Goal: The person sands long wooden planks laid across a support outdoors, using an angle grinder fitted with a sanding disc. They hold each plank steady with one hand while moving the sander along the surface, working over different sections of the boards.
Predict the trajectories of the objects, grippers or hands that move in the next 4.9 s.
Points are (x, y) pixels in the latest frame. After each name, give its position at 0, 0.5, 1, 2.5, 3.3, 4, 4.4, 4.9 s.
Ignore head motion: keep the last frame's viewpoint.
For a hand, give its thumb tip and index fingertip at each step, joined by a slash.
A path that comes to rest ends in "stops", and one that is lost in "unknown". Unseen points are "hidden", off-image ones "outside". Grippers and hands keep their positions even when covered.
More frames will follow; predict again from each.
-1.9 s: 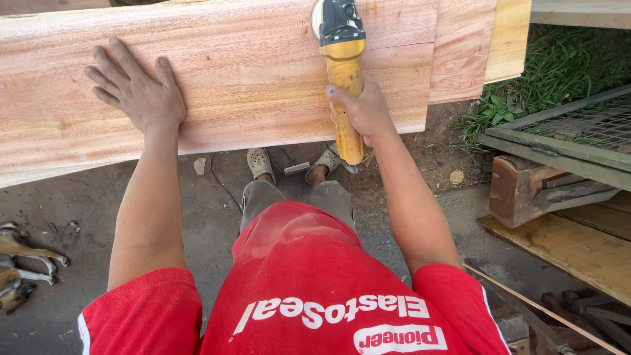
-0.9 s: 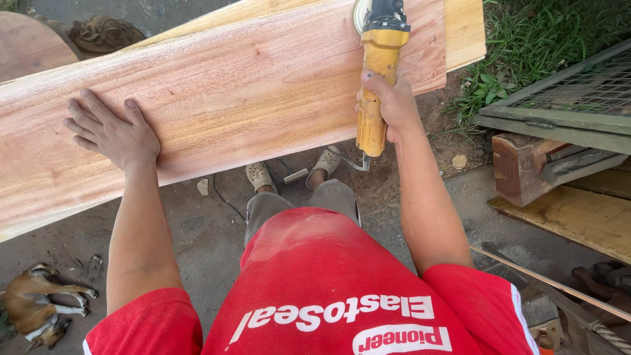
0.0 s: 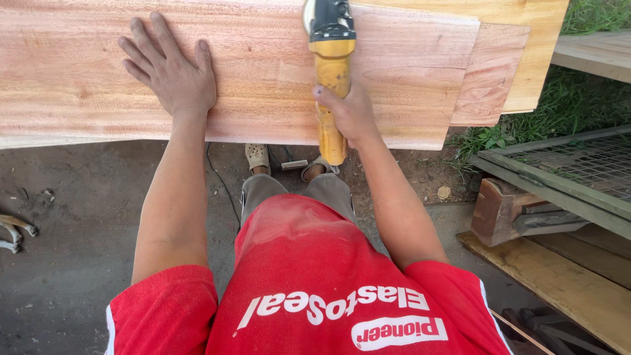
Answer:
yellow angle grinder with sanding disc: (332, 71) (444, 80) (395, 96) (390, 134) (276, 155) (362, 163) (322, 170) (407, 180)
left hand: (202, 40)/(152, 14) (200, 42)/(152, 16) (193, 41)/(141, 14) (189, 37)/(138, 10) (162, 123)/(129, 91) (231, 114)/(176, 71) (229, 117)/(173, 73) (228, 120)/(171, 72)
right hand: (314, 88)/(319, 83) (430, 88)/(429, 87) (380, 109)/(380, 105) (376, 149)/(377, 141) (264, 177)/(271, 166) (349, 178)/(350, 167) (311, 190)/(317, 176) (393, 188)/(394, 180)

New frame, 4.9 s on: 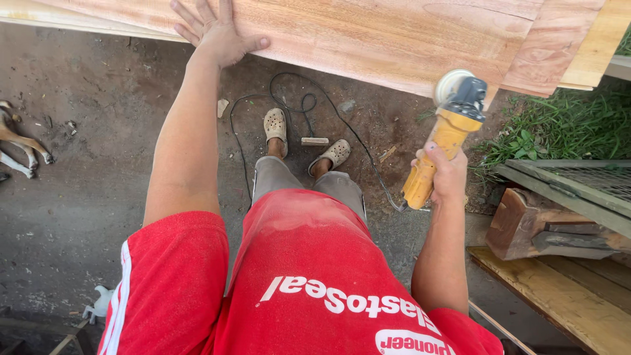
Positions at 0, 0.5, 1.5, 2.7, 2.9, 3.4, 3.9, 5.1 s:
yellow angle grinder with sanding disc: (446, 138) (391, 132) (452, 147) (466, 135) (483, 132) (465, 129) (474, 131) (484, 107)
left hand: (272, 41)/outside (261, 47)/outside (268, 43)/outside (266, 50)/outside (267, 50)/outside (265, 48)/outside (269, 47)/outside (275, 52)/outside
right hand: (430, 144)/(431, 139) (372, 145)/(380, 131) (436, 151)/(433, 148) (454, 132)/(451, 130) (473, 128)/(467, 128) (452, 131)/(448, 128) (460, 129)/(456, 126) (474, 104)/(465, 105)

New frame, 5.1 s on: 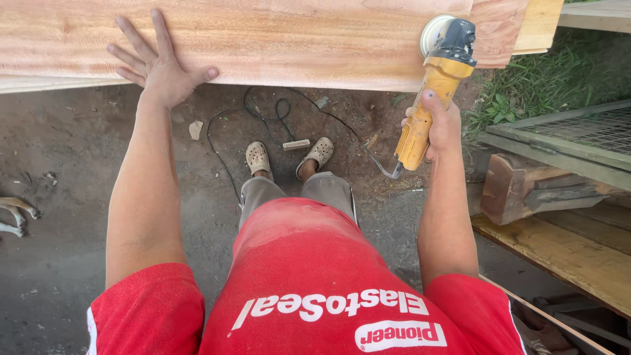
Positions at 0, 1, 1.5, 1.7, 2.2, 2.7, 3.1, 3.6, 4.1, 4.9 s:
yellow angle grinder with sanding disc: (438, 89) (408, 91) (414, 104) (412, 117) (400, 125) (360, 134) (421, 127) (246, 87) (249, 74) (245, 85)
left hand: (225, 72)/(151, 4) (218, 73)/outside (218, 70)/outside (218, 71)/outside (220, 72)/(141, 1) (216, 71)/(144, 9) (223, 64)/(184, 27) (236, 89)/(255, 101) (250, 82)/(273, 104) (245, 93)/(274, 103)
right hand: (427, 88)/(420, 90) (398, 94)/(394, 94) (402, 111)/(398, 108) (400, 122)/(397, 119) (395, 127)/(390, 123) (349, 147)/(350, 140) (406, 141)/(404, 133) (246, 111)/(243, 91) (255, 102)/(251, 86) (254, 110)/(253, 97)

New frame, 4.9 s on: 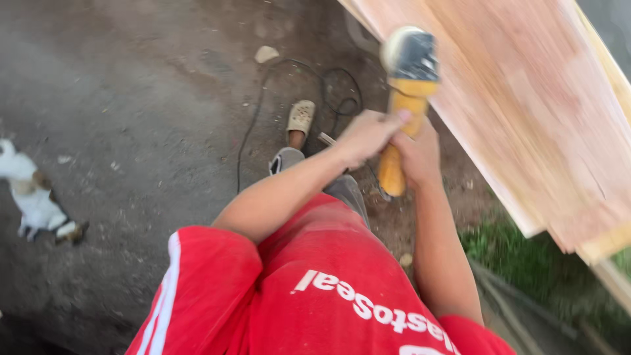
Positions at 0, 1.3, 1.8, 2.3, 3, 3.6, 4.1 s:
yellow angle grinder with sanding disc: (406, 106) (400, 58) (447, 112) (436, 87) (502, 150) (473, 120) (575, 157)
left hand: (407, 116)/(403, 136) outside outside (358, 9)/outside (353, 8)/outside (363, 88)/outside (424, 86)/(474, 57)
right hand: (395, 132)/(398, 119) (384, 76)/(383, 75) (430, 121)/(428, 120) (417, 93)/(415, 92) (490, 154)/(481, 153) (456, 125)/(453, 124) (561, 170)/(544, 158)

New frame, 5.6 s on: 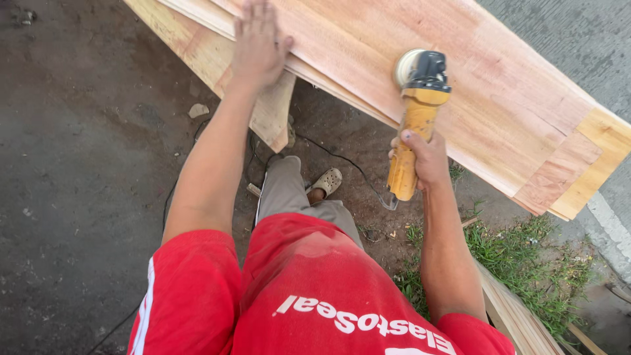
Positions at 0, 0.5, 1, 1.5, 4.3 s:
yellow angle grinder with sanding disc: (418, 118) (380, 48) (463, 83) (392, 41) (468, 118)
left hand: (296, 32)/outside outside outside outside unknown
right hand: (404, 132)/(402, 128) (365, 61)/(371, 63) (452, 93)/(449, 96) (384, 56)/(386, 59) (464, 121)/(455, 123)

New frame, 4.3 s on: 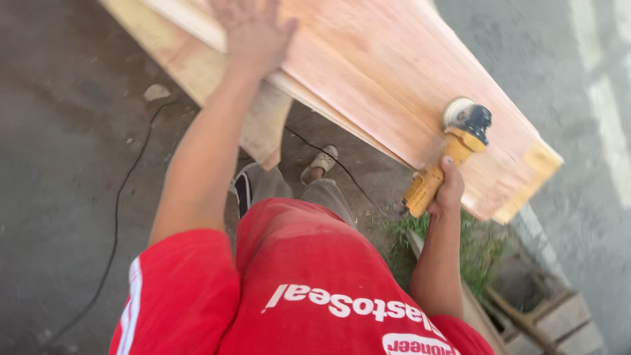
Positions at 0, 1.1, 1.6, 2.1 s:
yellow angle grinder with sanding disc: (451, 156) (446, 143) (422, 67) (417, 78)
right hand: (448, 159)/(438, 157) (441, 149)/(432, 149) (384, 63)/(371, 66) (383, 89)/(368, 93)

